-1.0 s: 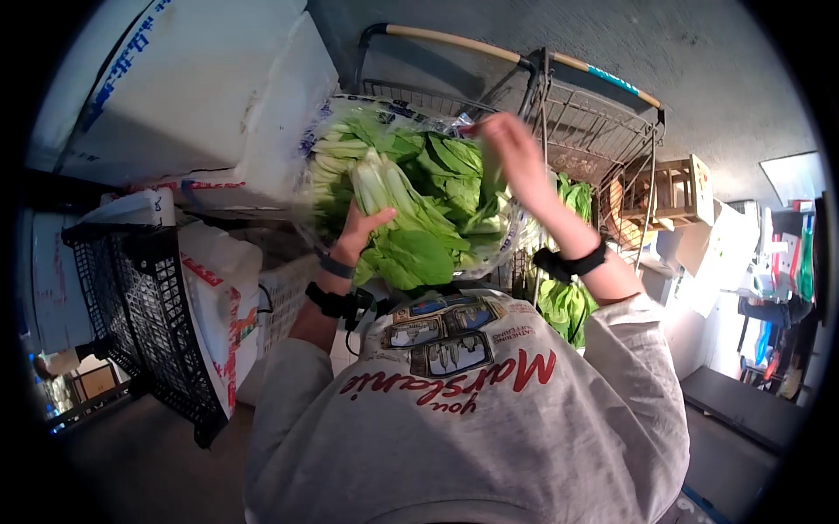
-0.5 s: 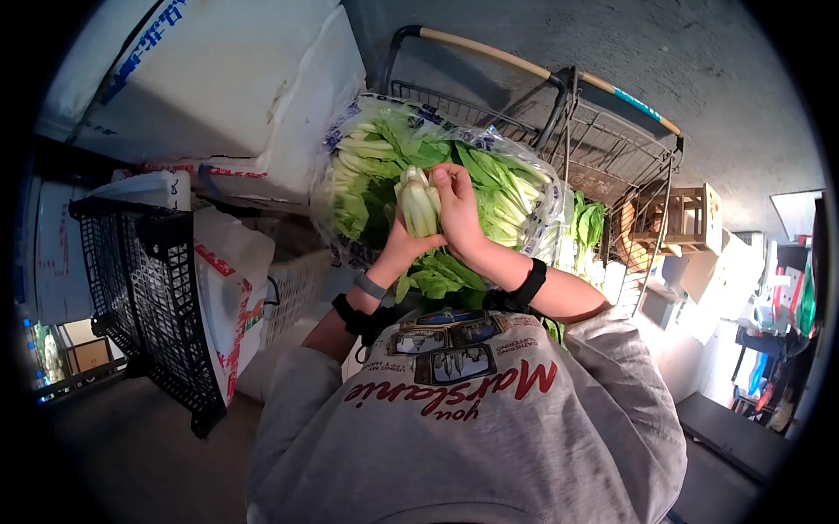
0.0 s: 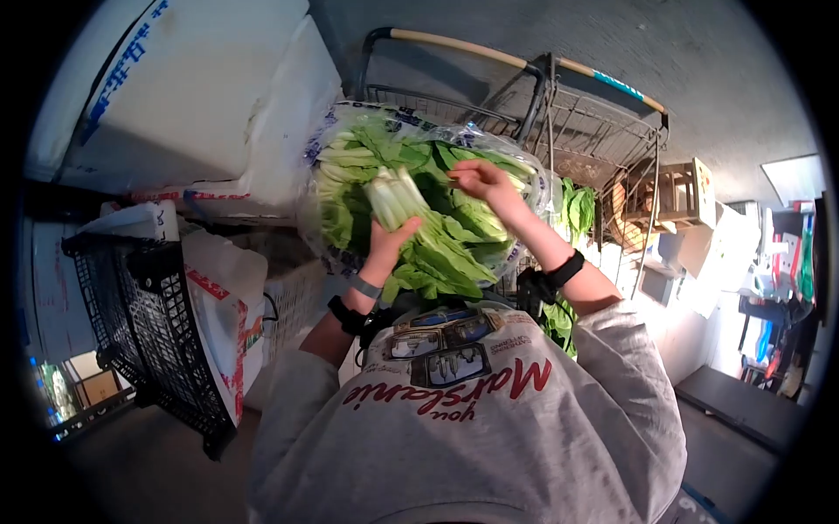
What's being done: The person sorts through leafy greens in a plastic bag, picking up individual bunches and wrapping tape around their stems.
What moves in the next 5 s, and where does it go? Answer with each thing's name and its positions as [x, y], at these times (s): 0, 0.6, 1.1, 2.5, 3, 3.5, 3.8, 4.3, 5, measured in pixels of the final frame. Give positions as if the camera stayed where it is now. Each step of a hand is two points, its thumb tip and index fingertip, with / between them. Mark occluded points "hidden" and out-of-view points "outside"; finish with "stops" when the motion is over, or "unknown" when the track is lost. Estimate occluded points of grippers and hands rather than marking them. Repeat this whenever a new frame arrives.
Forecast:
bunch of bok choy: [419, 233] [400, 234] [407, 243] [419, 236] [441, 239] [425, 238] [392, 230] [383, 239] [401, 249]
left hand: [409, 216]/[399, 197] [391, 211]/[380, 192] [402, 236]/[390, 204] [435, 243]/[396, 190] [451, 254]/[430, 195] [413, 216]/[419, 205] [374, 219]/[381, 198] [363, 231]/[370, 209] [415, 249]/[385, 199]
right hand: [472, 175]/[470, 161] [522, 191]/[523, 187] [490, 175]/[497, 176] [405, 256]/[412, 185] [417, 235]/[425, 194] [440, 185]/[428, 185] [507, 192]/[511, 178] [528, 173]/[533, 161] [394, 229]/[403, 171]

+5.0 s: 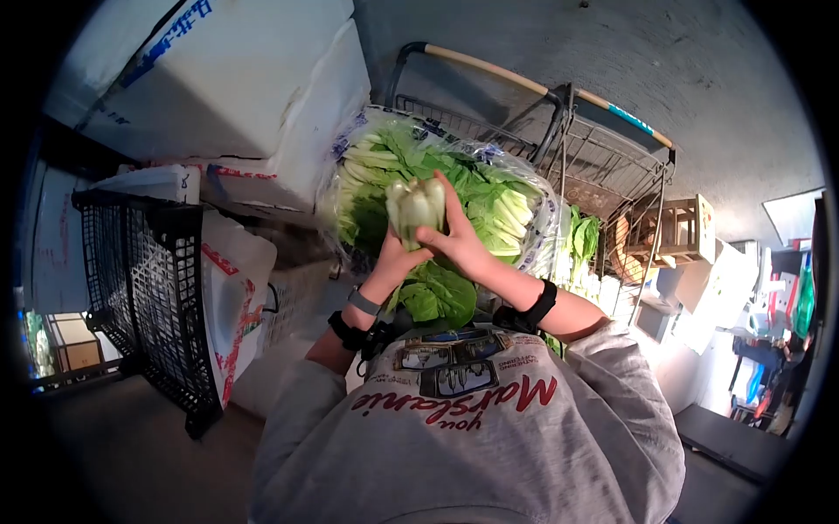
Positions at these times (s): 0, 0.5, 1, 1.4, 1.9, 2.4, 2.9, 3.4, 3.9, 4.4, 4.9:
bunch of bok choy: [425, 242] [452, 253] [396, 262] [355, 270] [344, 254] [393, 248] [427, 245] [432, 248] [437, 266] stops
white tape roll: hidden hidden hidden [441, 236] [447, 221] [439, 203] [456, 215] [466, 221] [461, 210] [450, 219] [473, 234]
left hand: [436, 246]/[413, 196] [464, 261]/[437, 205] [368, 244]/[392, 231] [330, 261]/[344, 245] [322, 251]/[319, 231] [373, 241]/[386, 221] [421, 217]/[431, 220] [403, 216]/[406, 227] [454, 225]/[444, 175] [452, 244]/[438, 191] [461, 257]/[471, 218]
right hand: [426, 217]/[437, 170] [437, 226]/[456, 188] [389, 208]/[380, 187] [466, 181]/[462, 172] [457, 228]/[445, 197] [436, 210]/[428, 184] [431, 220]/[437, 219] [469, 217]/[463, 200] [480, 209]/[473, 172] [478, 229]/[474, 210] [496, 248]/[500, 233]

